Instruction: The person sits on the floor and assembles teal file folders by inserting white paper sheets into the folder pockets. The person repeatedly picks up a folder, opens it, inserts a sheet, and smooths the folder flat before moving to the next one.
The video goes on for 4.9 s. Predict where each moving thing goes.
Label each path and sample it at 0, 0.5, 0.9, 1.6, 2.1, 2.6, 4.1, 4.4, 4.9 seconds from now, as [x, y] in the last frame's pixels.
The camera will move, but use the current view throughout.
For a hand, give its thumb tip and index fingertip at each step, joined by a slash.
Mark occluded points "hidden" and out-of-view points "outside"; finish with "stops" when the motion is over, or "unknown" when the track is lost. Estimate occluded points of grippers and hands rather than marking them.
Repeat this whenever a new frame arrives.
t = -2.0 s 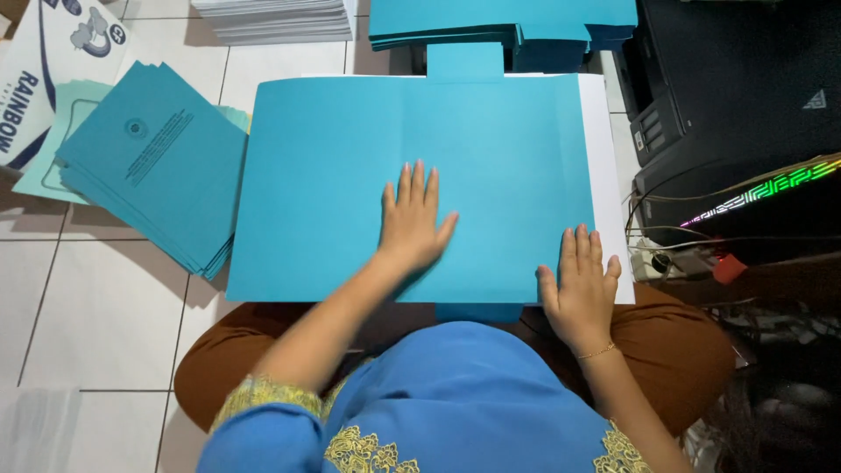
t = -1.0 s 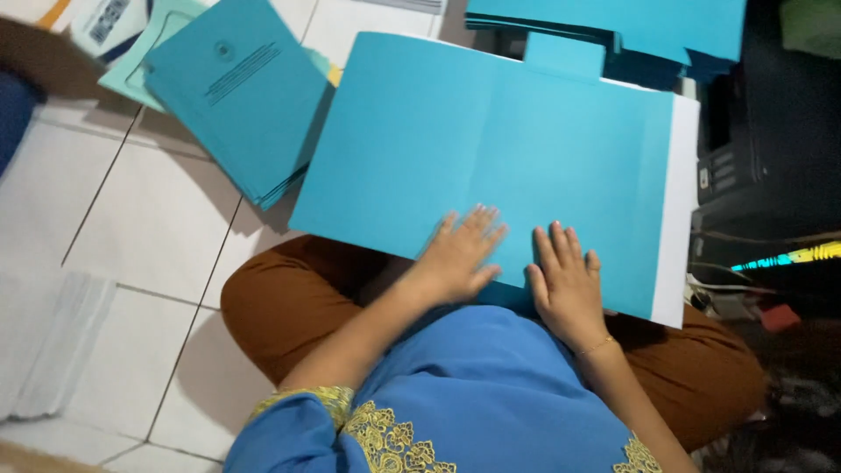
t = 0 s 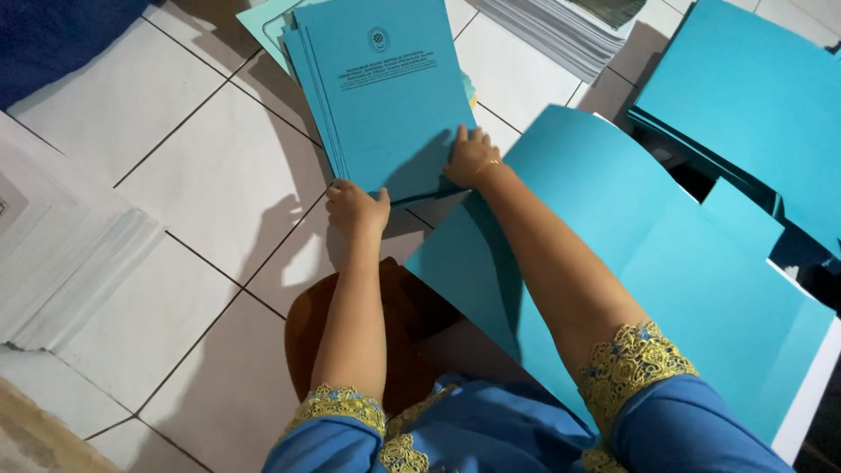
teal file folder with printed cover: [386, 89] [390, 94] [390, 90] [590, 193] [715, 368] [731, 365] [660, 321] [641, 304] [662, 319]
left hand: [381, 192]/[338, 186] [343, 185]/[333, 188] [339, 175]/[337, 171] [422, 273]/[421, 243] [570, 375]/[569, 362] [581, 431]/[577, 369] [521, 335]/[500, 352] [475, 223]/[430, 190] [481, 222]/[474, 201]
right hand: [445, 170]/[462, 127] [468, 149]/[487, 141] [462, 147]/[466, 135] [718, 316]/[736, 273] outside/[718, 471] outside/[721, 463] outside/[738, 471] outside/[745, 472] outside

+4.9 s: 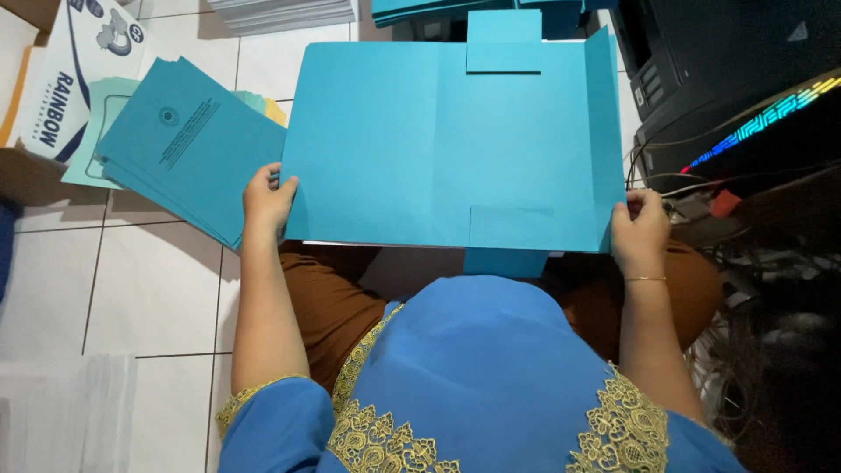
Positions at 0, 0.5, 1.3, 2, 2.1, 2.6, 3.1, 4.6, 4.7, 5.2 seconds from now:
left hand: [292, 180]/[281, 169] [301, 200]/[276, 189] [463, 141]/[432, 109] [463, 136]/[424, 108] [463, 136]/[424, 107] [463, 137]/[424, 106] [462, 139]/[423, 108] [462, 140]/[422, 109] [462, 140]/[423, 109] [455, 88]/[427, 59]
right hand: [620, 205]/[626, 197] [620, 204]/[626, 196] [554, 174]/[579, 146] [560, 203]/[599, 176] [556, 201]/[597, 175] [537, 83]/[576, 64] [544, 147]/[583, 120] [546, 137]/[583, 113] [552, 171]/[589, 147] [554, 183]/[592, 158]

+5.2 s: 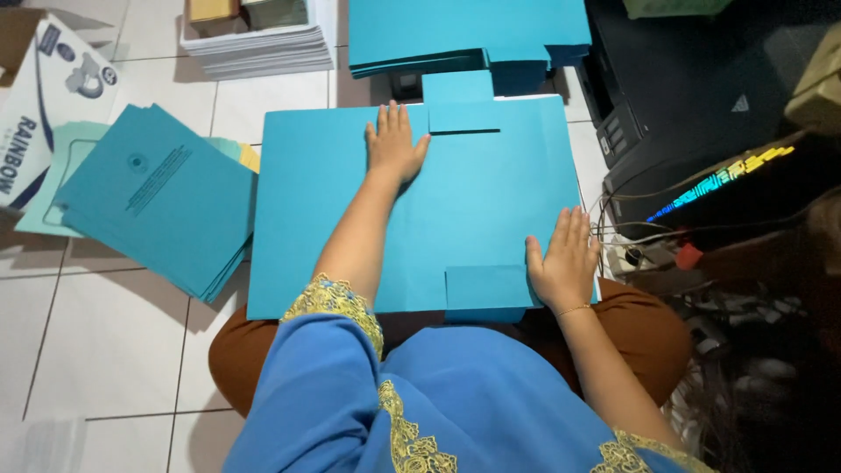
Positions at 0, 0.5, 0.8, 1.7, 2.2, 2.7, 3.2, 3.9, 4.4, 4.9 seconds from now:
left hand: [431, 142]/[403, 114] [440, 285]/[432, 236] [432, 150]/[419, 118] [432, 156]/[414, 121] [450, 278]/[426, 237] [438, 137]/[415, 111] [432, 266]/[402, 224] [432, 265]/[403, 222] [420, 258]/[404, 222] [425, 260]/[404, 222]
right hand: [530, 238]/[565, 213] [531, 236]/[566, 210] [531, 238]/[566, 211] [534, 237]/[569, 211] [534, 238]/[568, 211] [534, 237]/[568, 212] [511, 300]/[521, 235] [501, 313]/[507, 262] [444, 325]/[432, 262] [475, 294]/[497, 244]

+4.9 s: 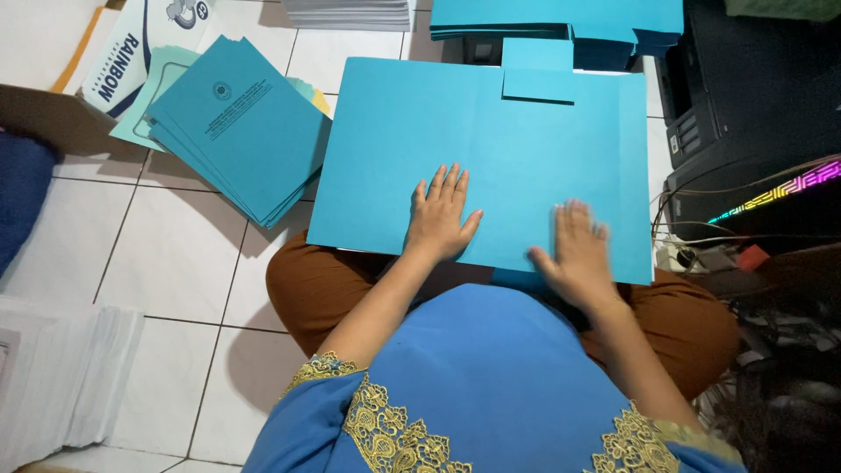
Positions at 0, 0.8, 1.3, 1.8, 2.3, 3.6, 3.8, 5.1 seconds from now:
left hand: [481, 214]/[466, 175] [477, 211]/[467, 174] [477, 211]/[468, 174] [475, 211]/[467, 174] [477, 210]/[467, 175] [582, 92]/[568, 60] [553, 71]/[541, 75] [491, 58]/[452, 46]
right hand: [526, 252]/[556, 210] [504, 248]/[532, 210] [581, 246]/[619, 224] [505, 254]/[516, 217] [503, 252]/[522, 216] [593, 234]/[630, 204] stops

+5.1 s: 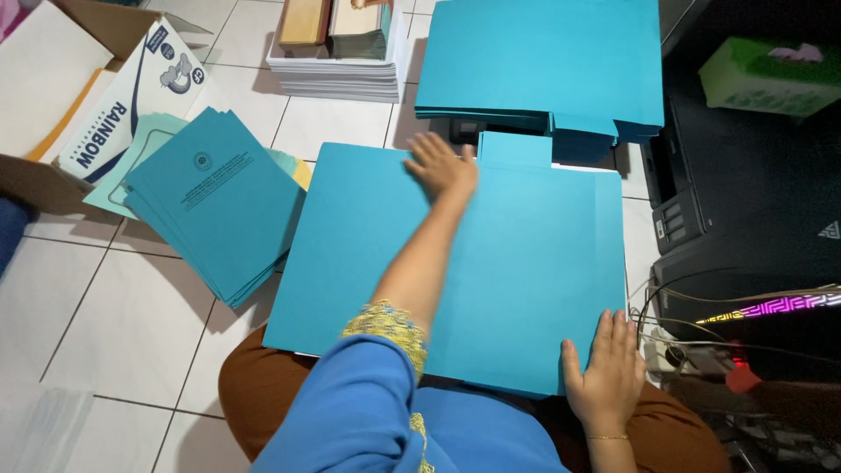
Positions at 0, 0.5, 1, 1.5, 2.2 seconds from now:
left hand: [470, 147]/[431, 133] [554, 199]/[555, 165] [450, 148]/[416, 137] [580, 214]/[581, 175] [462, 152]/[421, 146]

